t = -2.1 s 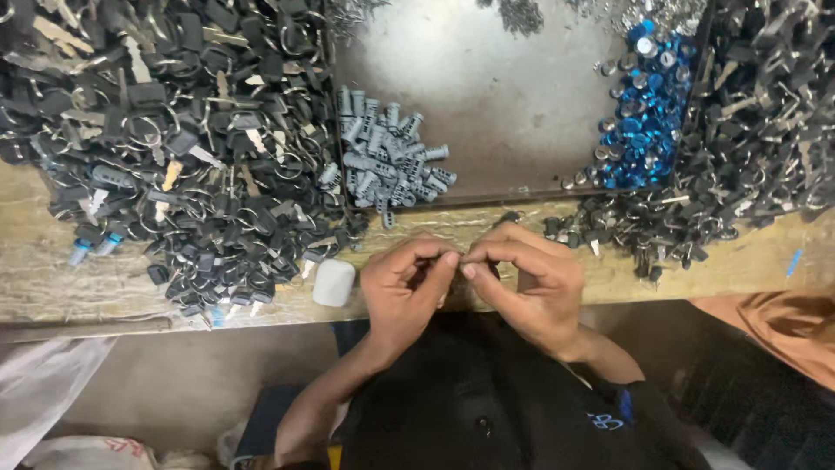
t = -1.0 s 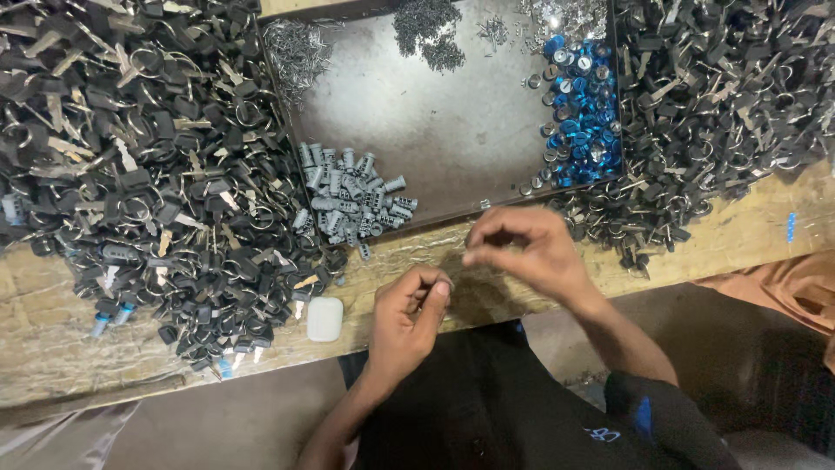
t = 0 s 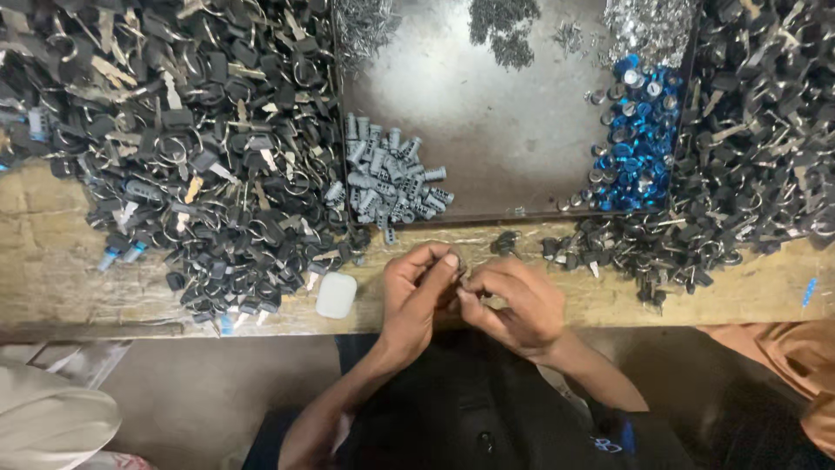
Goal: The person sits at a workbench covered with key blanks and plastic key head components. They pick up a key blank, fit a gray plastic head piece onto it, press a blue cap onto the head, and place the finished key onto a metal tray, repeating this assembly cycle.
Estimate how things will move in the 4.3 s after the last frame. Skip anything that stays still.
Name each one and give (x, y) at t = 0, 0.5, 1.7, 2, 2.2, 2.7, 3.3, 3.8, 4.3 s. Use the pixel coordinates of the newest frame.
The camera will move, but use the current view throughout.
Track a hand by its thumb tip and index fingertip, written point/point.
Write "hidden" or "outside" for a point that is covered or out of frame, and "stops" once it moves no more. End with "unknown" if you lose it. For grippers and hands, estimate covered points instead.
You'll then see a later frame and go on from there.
gray slotted lock cylinder: hidden hidden (499, 218) (474, 277) (474, 277) (469, 282) (467, 284) (465, 292) (451, 280)
left hand: (449, 261)/(458, 266) (453, 278)/(460, 276) (431, 260)/(440, 268) (458, 273)/(461, 288) (455, 272)/(457, 283) (452, 278)/(449, 283) (459, 281)/(444, 286) (450, 290)/(433, 297) (451, 278)/(447, 269)
right hand: (462, 286)/(473, 277) (466, 281)/(477, 284) (495, 223)/(496, 197) (484, 288)/(488, 275) (479, 291)/(485, 263) (480, 290)/(482, 273) (473, 298)/(482, 281) (475, 302)/(480, 284) (456, 295)/(465, 276)

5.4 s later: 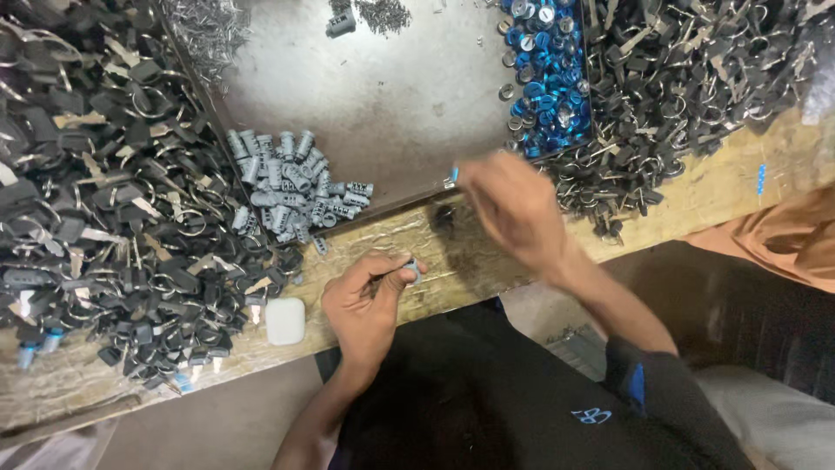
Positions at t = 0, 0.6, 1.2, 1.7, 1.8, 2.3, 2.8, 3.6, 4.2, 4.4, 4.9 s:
pair of black-headed keys on a ring: (445, 218) (445, 218) (464, 237) (455, 294) (443, 294) (455, 235) stops
gray slotted lock cylinder: (411, 270) (438, 315) (386, 294) (395, 291) (399, 296) (439, 249) (420, 246) stops
round blue cap: (455, 174) (420, 231) (387, 287) (400, 289) (406, 294) (448, 245) (429, 245) stops
left hand: (406, 267)/(408, 263) (438, 299)/(445, 288) (386, 291)/(396, 288) (396, 289)/(399, 282) (394, 298)/(402, 280) (445, 258)/(441, 242) (421, 248)/(425, 237) (360, 249)/(361, 243) (409, 256)/(414, 257) (423, 253)/(426, 254) (423, 250)/(417, 250)
right hand: (468, 183)/(461, 172) (433, 318)/(447, 296) (459, 255)/(466, 234) (438, 299)/(452, 289) (432, 304)/(448, 294) (484, 168)/(489, 164) (470, 107)/(474, 101) (431, 61)/(407, 45) (434, 253)/(429, 253) (445, 250)/(438, 252) (436, 244)/(433, 236)

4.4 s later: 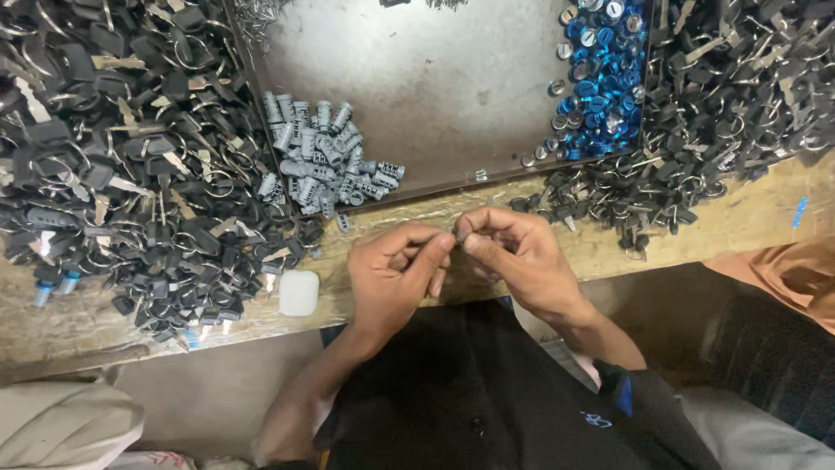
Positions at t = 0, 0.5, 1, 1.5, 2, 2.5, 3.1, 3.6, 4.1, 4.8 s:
gray slotted lock cylinder: outside outside outside outside outside outside outside (399, 70) (469, 222) (463, 258)
left hand: (446, 242)/(449, 243) (447, 239)/(441, 239) (424, 232)/(430, 237) (418, 215)/(430, 221) (435, 231)/(447, 227) (426, 229)/(437, 222) (406, 226)/(415, 229) (395, 218)/(404, 225) (441, 223)/(450, 236) (442, 249)/(444, 253)
right hand: (468, 242)/(460, 242) (460, 234)/(457, 225) outside (462, 163)/(469, 153) (451, 234)/(461, 232) (441, 236)/(449, 231) (438, 174)/(430, 166) (440, 110)/(386, 73) (476, 229)/(480, 204) (461, 259)/(472, 241)

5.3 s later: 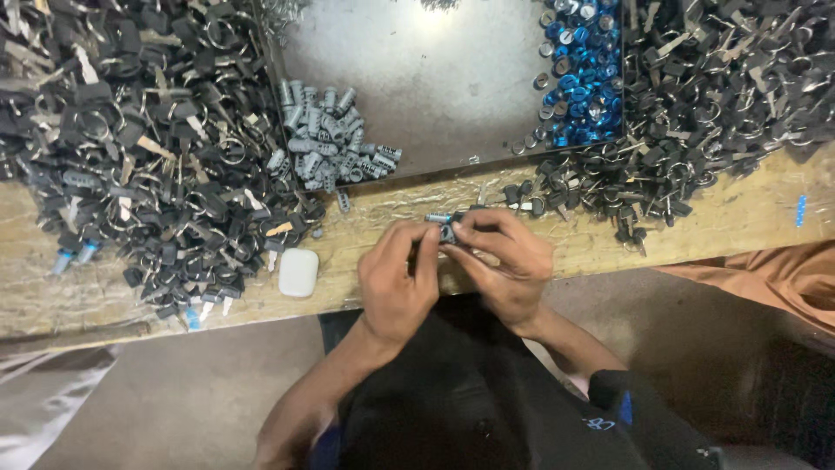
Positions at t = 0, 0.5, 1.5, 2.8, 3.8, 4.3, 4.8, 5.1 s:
pair of black-headed keys on a ring: (467, 213) (467, 213) (467, 213) (467, 213) (476, 240) (457, 247) (440, 237) (487, 119)
gray slotted lock cylinder: (437, 218) (437, 218) (437, 218) (437, 218) (453, 209) (450, 215) (424, 211) (456, 131)
gray slotted lock cylinder: (447, 234) (423, 253) (427, 247) hidden (442, 256) (420, 258) (462, 191) (492, 141)
round blue cap: (449, 218) (449, 218) (449, 218) (449, 218) (462, 220) (451, 233) (429, 220) (468, 123)
round blue cap: hidden hidden (499, 118) hidden (445, 255) (425, 256) (469, 182) (501, 129)
left hand: (441, 225)/(435, 223) (418, 247)/(421, 241) (421, 239)/(425, 238) (447, 293)/(451, 289) (448, 258)/(453, 257) (427, 259)/(431, 255) (435, 255)/(433, 263) (449, 251)/(453, 272)
right hand: (453, 247)/(461, 227) (551, 96)/(552, 75) (505, 129)/(501, 110) (440, 293)/(460, 274) (494, 244)/(482, 227) (467, 259)/(476, 249) (447, 251)/(452, 242) (509, 109)/(501, 116)

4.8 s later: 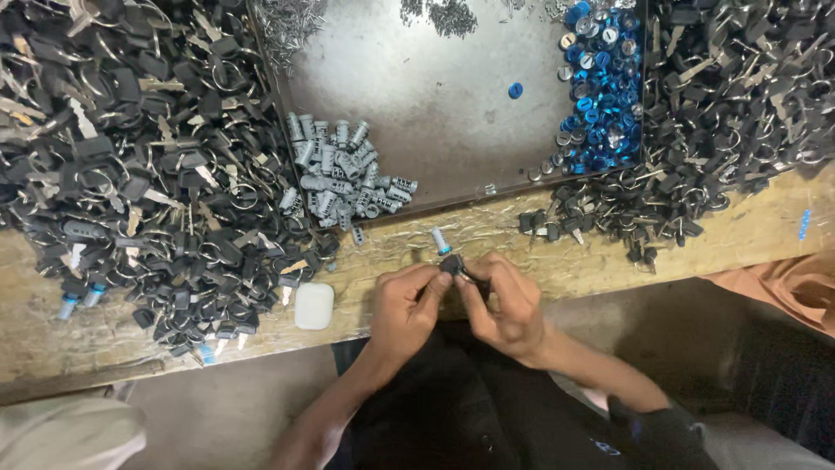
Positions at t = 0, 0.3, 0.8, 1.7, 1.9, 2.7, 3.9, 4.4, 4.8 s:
pair of black-headed keys on a ring: (455, 266) (506, 151) hidden hidden hidden hidden hidden hidden hidden
gray slotted lock cylinder: (438, 239) (473, 163) hidden hidden hidden hidden hidden hidden hidden
gray slotted lock cylinder: (480, 225) (514, 182) hidden hidden hidden hidden hidden hidden hidden
round blue cap: (444, 249) (487, 158) hidden hidden hidden hidden hidden hidden hidden
round blue cap: (484, 210) (518, 158) hidden hidden hidden hidden hidden hidden hidden
left hand: (446, 277)/(444, 283) (461, 274)/(464, 292) (432, 251)/(444, 278) (448, 243)/(450, 235) (468, 266)/(472, 265) (409, 239)/(414, 238) (467, 246)/(469, 249) (448, 256)/(452, 263) (433, 254)/(437, 259)
right hand: (460, 277)/(465, 268) (527, 138)/(518, 145) (529, 20)/(531, 11) (533, 119)/(530, 119) (485, 273)/(477, 256) (487, 137)/(463, 114) (487, 245)/(484, 241) (569, 77)/(564, 59) (537, 26)/(539, 18)

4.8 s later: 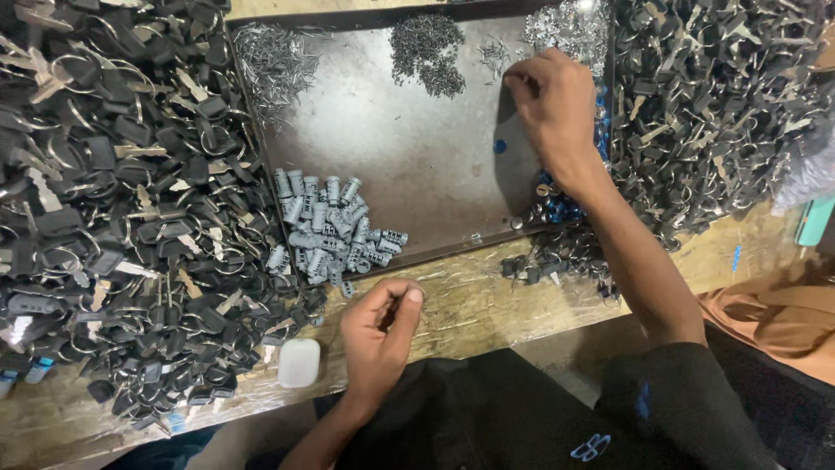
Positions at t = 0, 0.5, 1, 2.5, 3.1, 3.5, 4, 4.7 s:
gray slotted lock cylinder: hidden hidden hidden (450, 308) (436, 317) (430, 321) (419, 298) (444, 364)
round blue cap: (500, 146) (500, 146) (500, 146) (500, 146) (500, 146) (500, 146) (499, 139) (458, 360)
left hand: (416, 295)/(420, 300) (429, 280)/(439, 280) (426, 302)/(436, 298) (427, 306)/(433, 317) (424, 321)/(420, 318) (425, 324)/(416, 323) (414, 300)/(410, 299) (444, 351)/(436, 348)
right hand: (510, 77)/(511, 70) (450, 302)/(458, 292) (446, 305)/(461, 295) (457, 313)/(455, 296) (448, 318)/(449, 303) (427, 334)/(441, 323) (501, 147)/(505, 133) (455, 360)/(459, 350)

